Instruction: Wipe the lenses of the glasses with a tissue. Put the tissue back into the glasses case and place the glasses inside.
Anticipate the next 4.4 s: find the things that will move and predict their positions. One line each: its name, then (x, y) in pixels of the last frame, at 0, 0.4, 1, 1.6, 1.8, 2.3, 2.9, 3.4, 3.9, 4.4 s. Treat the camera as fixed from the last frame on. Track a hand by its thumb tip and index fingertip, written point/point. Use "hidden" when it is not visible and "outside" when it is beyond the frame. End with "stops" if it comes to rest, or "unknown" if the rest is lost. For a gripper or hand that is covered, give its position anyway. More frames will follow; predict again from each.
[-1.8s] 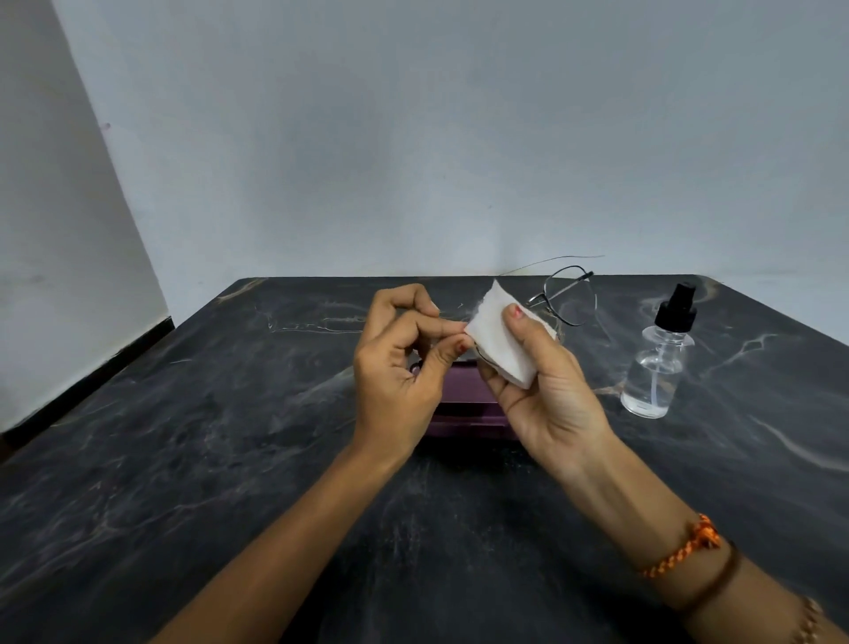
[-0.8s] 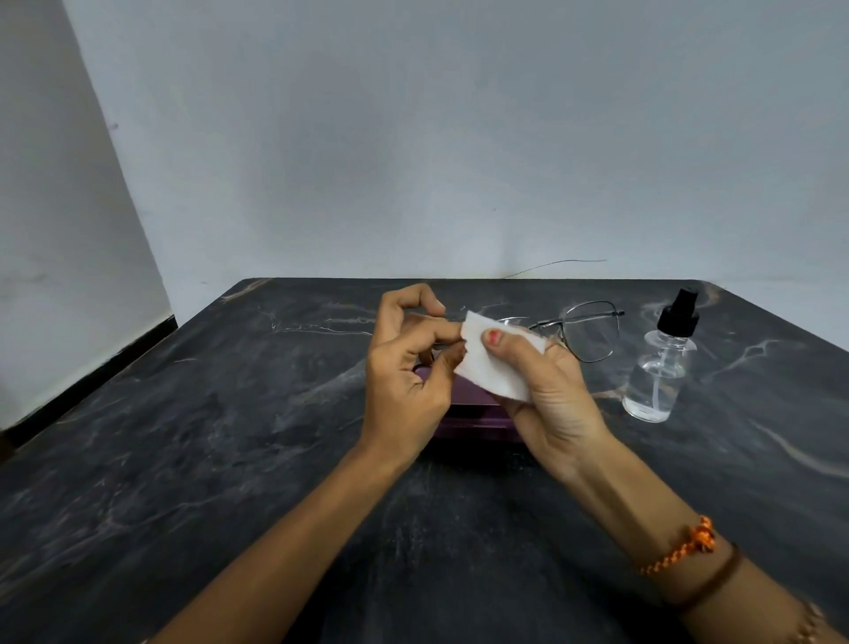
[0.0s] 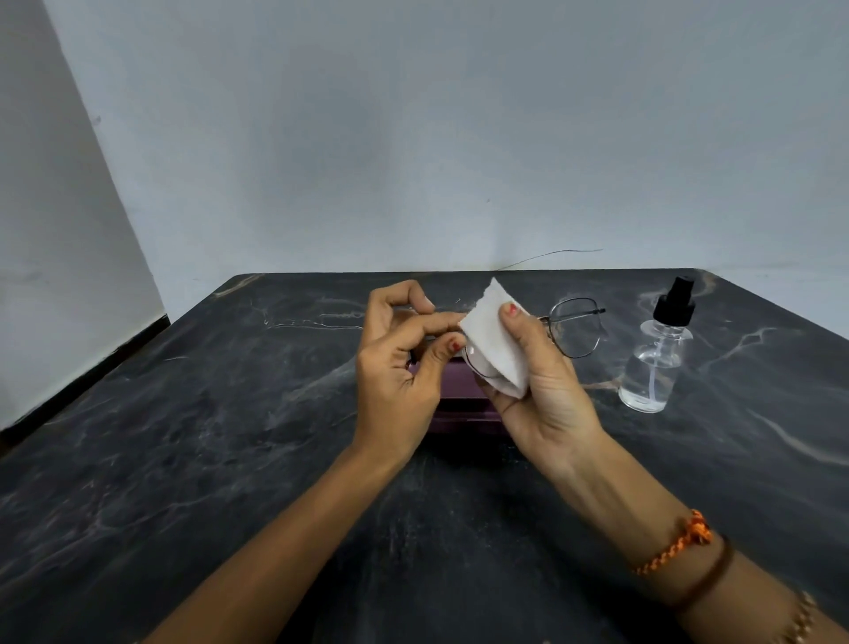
thin metal-framed glasses: (547, 321) (539, 306) (520, 289) (489, 286) (478, 288) (467, 296) (467, 307) (480, 310) stops
white tissue: (494, 340) (489, 362) (498, 359) (510, 347) (551, 325) (569, 357) (559, 379) (564, 384) stops
left hand: (458, 327)/(460, 297) (450, 319)/(466, 296) (442, 314)/(459, 296) (419, 313)/(434, 303) (404, 307)/(418, 299) (391, 310)/(405, 301) (390, 311)/(403, 304) (399, 314)/(417, 305) (402, 311)/(417, 301) (405, 310)/(417, 302)
right hand: (503, 312)/(484, 311) (473, 348)/(469, 332) (488, 346)/(488, 344) (493, 327)/(502, 333) (554, 303)/(552, 303) (590, 336)/(589, 305) (586, 365)/(577, 339) (571, 286)/(548, 294) (556, 292)/(536, 295) (551, 300)/(535, 300)

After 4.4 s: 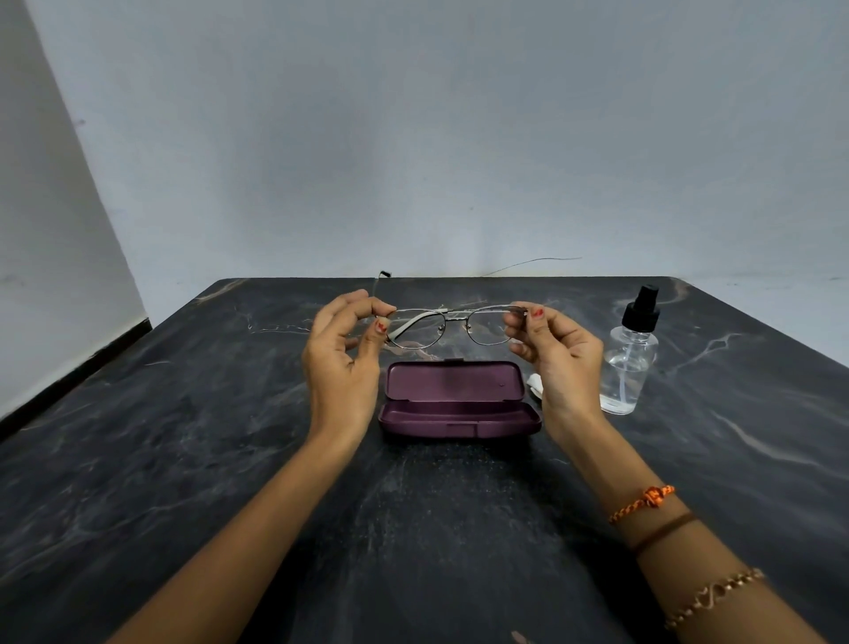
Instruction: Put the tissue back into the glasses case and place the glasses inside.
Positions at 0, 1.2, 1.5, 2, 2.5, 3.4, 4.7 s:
thin metal-framed glasses: (455, 317) (449, 326) (399, 320) (267, 415) (273, 440) stops
left hand: (385, 316)/(396, 309) (382, 321)/(391, 305) (334, 317)/(341, 308) (210, 414)/(228, 391) (211, 442)/(235, 419) (212, 340)/(216, 326) (404, 343)/(390, 337)
right hand: (525, 307)/(510, 307) (515, 321)/(505, 310) (475, 312)/(471, 312) (340, 402)/(335, 396) (348, 423)/(336, 412) (347, 374)/(350, 353) (551, 384)/(569, 391)

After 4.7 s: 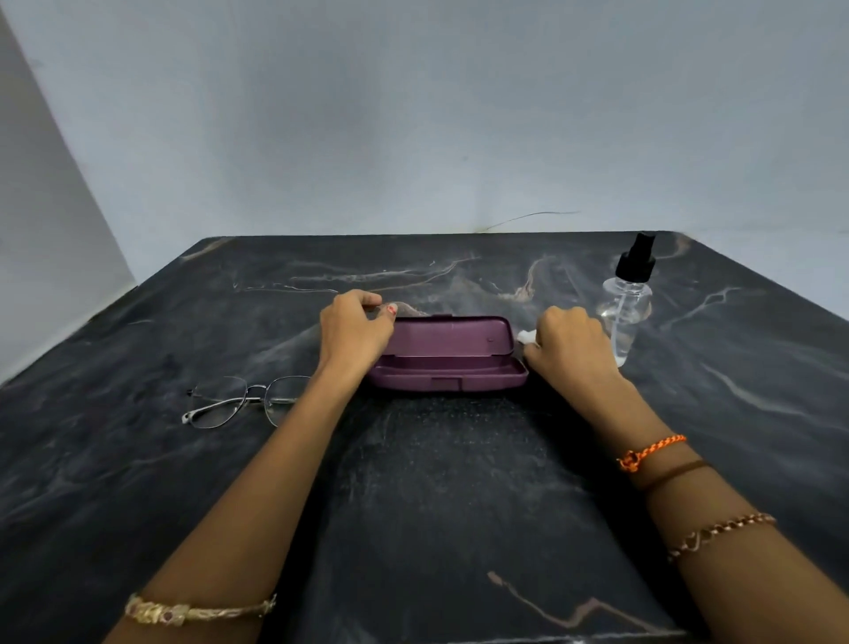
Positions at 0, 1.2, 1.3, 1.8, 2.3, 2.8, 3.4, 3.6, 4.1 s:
white tissue: (528, 339) (469, 293) (478, 285) (490, 299) (463, 305) (452, 352) (445, 364) (445, 369) (445, 377)
left hand: (390, 298)/(377, 292) (467, 285)/(473, 277) (480, 293)/(481, 281) (480, 307)/(478, 285) (410, 276)/(407, 262) (400, 339)/(396, 320) (399, 364)/(397, 341) (397, 373)/(399, 350) (389, 379)/(396, 353)
right hand: (541, 338)/(558, 344) (485, 293)/(469, 284) (494, 283)/(473, 282) (495, 287)/(482, 289) (519, 284)/(519, 273) (504, 340)/(514, 322) (496, 363)/(502, 340) (498, 368)/(500, 345) (498, 379)/(495, 353)

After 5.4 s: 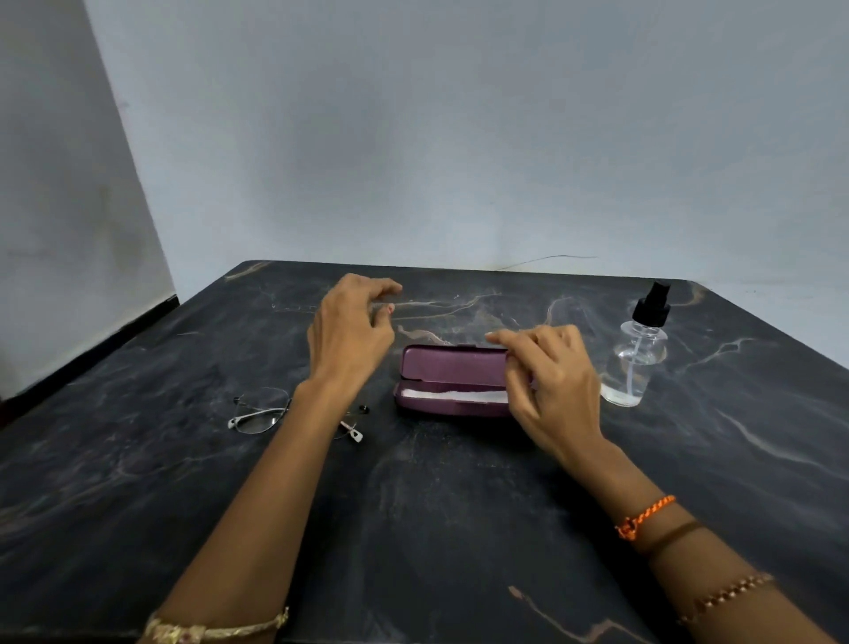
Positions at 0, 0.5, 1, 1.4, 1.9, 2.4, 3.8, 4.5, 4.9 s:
thin metal-framed glasses: (285, 409) (285, 409) (294, 410) (300, 406) (411, 342) (478, 365) (467, 395) stops
left hand: (387, 301)/(398, 282) (226, 365)/(248, 352) (225, 403)/(253, 396) (239, 399)/(250, 394) (344, 344)/(345, 336) (415, 363)/(417, 354) (420, 415)/(424, 375) (422, 417)/(426, 373) (426, 417)/(409, 306)
right hand: (516, 352)/(496, 335) (379, 405)/(374, 390) (375, 426)/(374, 415) (378, 414)/(380, 408) (483, 342)/(479, 337) (535, 366)/(533, 367) (527, 392)/(521, 388) (508, 388)/(522, 339) (498, 427)/(522, 326)

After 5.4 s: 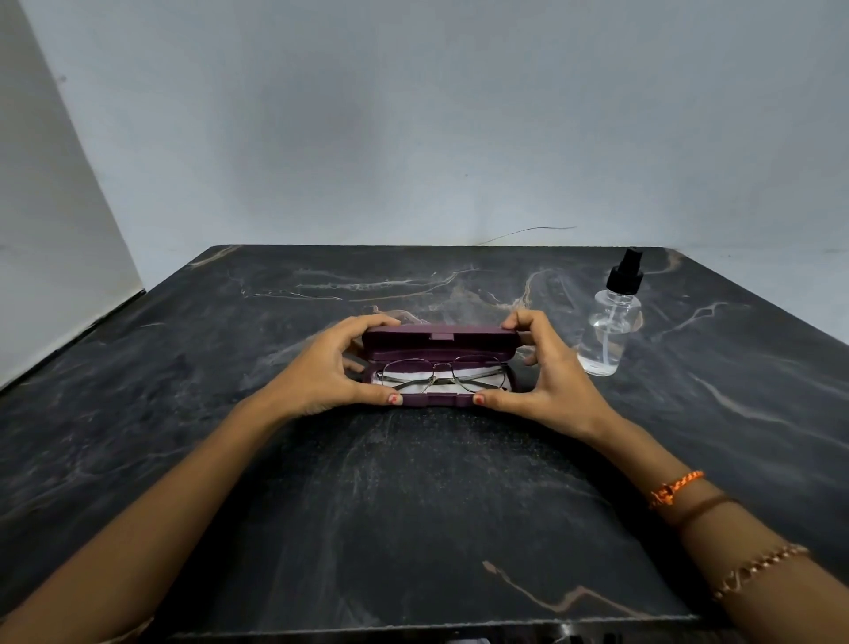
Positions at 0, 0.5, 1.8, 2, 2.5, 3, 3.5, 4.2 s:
left hand: (400, 394)/(403, 317) (401, 387)/(410, 340) (411, 407)/(418, 352) (412, 408)/(419, 354) (409, 409)/(416, 363) (407, 406)/(418, 359) (415, 388)/(415, 329) (412, 382)/(398, 324)
right hand: (474, 396)/(497, 331) (472, 385)/(462, 340) (469, 402)/(455, 347) (466, 404)/(453, 348) (468, 401)/(454, 348) (466, 402)/(452, 351) (457, 400)/(458, 325) (462, 402)/(479, 312)

